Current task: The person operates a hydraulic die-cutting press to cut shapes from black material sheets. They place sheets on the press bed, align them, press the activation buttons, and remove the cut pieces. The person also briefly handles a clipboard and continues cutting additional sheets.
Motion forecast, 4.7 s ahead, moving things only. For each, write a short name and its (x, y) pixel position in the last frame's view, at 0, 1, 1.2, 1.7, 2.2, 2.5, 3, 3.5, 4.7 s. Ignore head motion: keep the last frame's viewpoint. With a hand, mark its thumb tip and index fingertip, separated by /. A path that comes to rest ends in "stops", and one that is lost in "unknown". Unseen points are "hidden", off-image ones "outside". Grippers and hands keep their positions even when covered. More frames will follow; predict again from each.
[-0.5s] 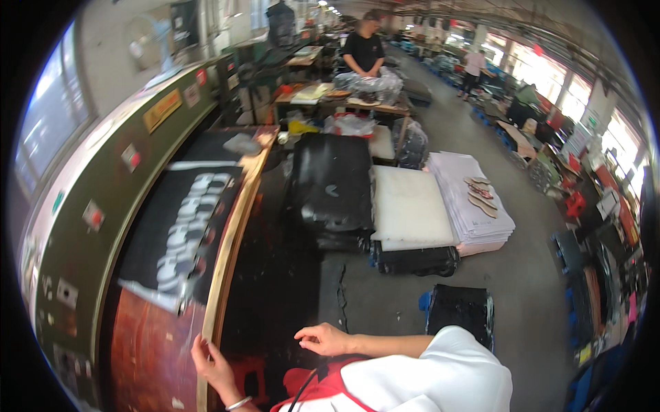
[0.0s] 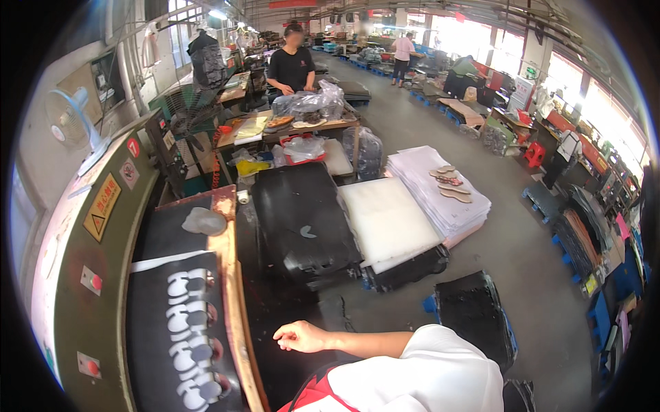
black material sheet: (175, 330) (188, 346) (200, 348) (187, 342) (186, 347) (183, 339) (173, 358) stops
grey metal cutting die: (204, 221) (204, 221) (204, 221) (202, 217) (158, 339) (178, 387) (159, 385) hidden (151, 360)
right hand: (280, 343)/(274, 339) (211, 264)/(220, 255) (236, 255)/(245, 247) (214, 227)/(209, 208) (184, 337)/(170, 324) (198, 387)/(170, 382) (105, 289)/(102, 260) (144, 273)/(136, 251) (169, 362)/(149, 342)

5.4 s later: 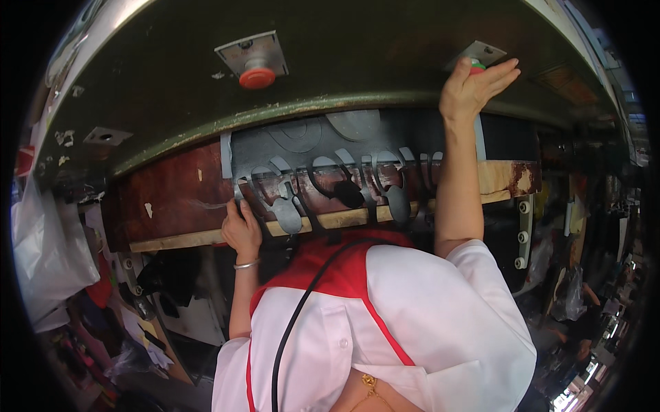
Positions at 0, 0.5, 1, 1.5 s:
left hand: (243, 201)/(235, 200) (230, 173)/(228, 170) unknown
right hand: (457, 59)/(513, 65) (420, 134)/(454, 116) (382, 179)/(388, 160) (359, 154)/(356, 127)

